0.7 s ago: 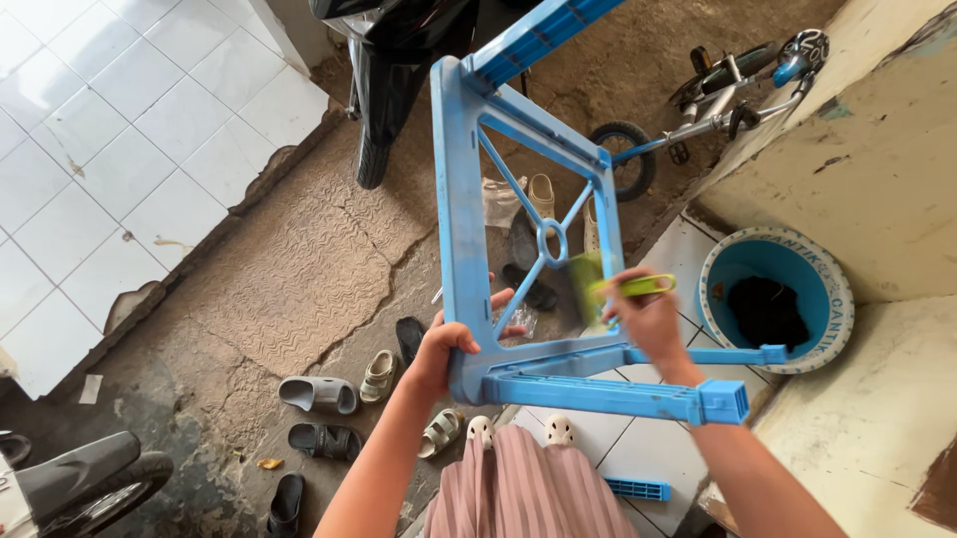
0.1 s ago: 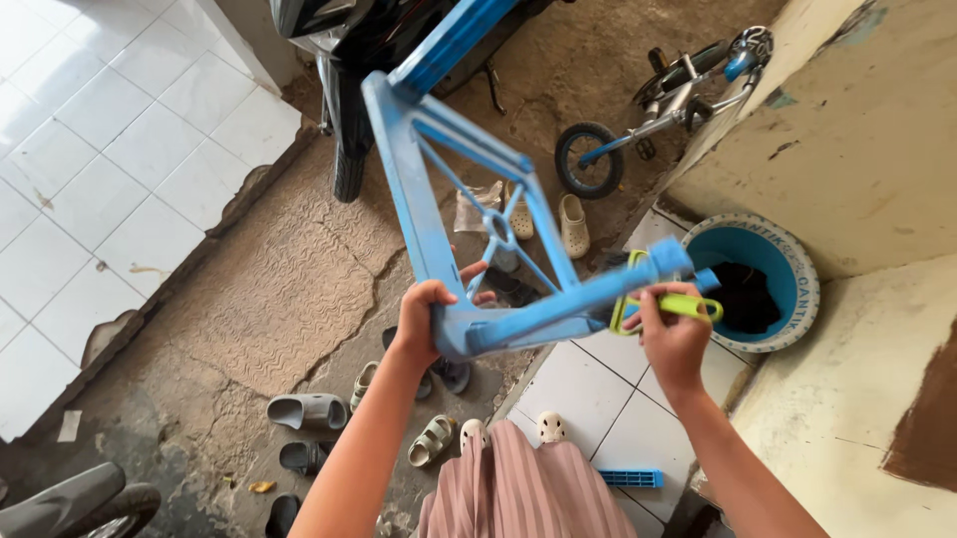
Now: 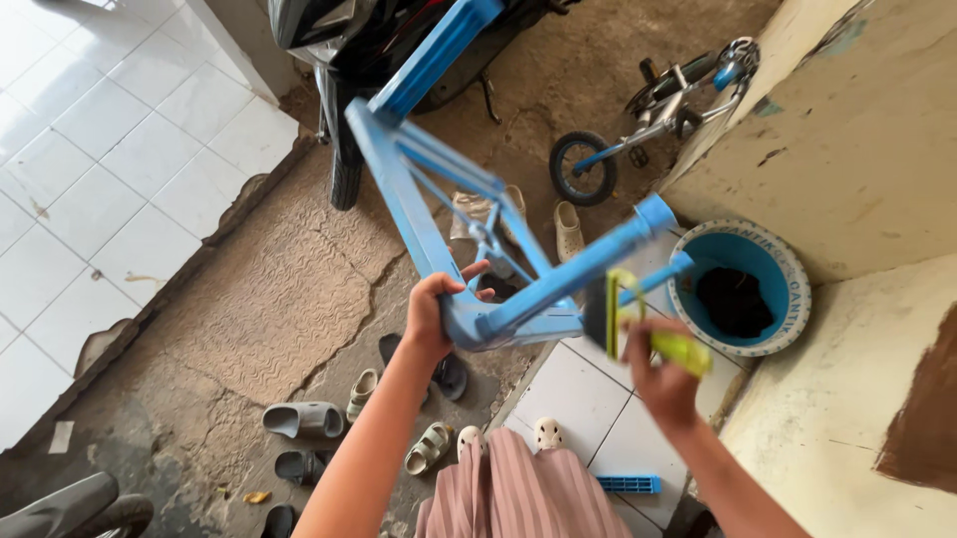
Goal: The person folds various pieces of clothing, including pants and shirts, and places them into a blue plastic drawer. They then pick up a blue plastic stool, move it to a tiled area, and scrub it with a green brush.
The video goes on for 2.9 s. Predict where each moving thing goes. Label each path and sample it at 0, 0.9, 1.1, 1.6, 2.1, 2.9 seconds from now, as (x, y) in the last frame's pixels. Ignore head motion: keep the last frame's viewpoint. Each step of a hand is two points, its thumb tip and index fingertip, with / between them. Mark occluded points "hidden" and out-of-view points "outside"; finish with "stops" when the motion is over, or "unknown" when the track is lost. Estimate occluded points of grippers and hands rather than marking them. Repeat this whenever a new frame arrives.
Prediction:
blue plastic stool frame: (481, 235) (437, 228) (415, 233) (454, 275) (407, 303) (364, 330)
green scrub brush: (636, 326) (574, 326) (530, 293) (599, 257) (593, 306) (528, 283)
left hand: (454, 288)/(452, 253) (457, 282)/(446, 254) (448, 262)/(437, 243) (420, 236)/(437, 243) (432, 217)/(444, 231) (439, 219)/(411, 261)
right hand: (631, 329)/(639, 323) (574, 321)/(568, 316) (553, 299)/(554, 295) (597, 267)/(597, 266) (599, 318)/(596, 323) (546, 303)/(535, 296)

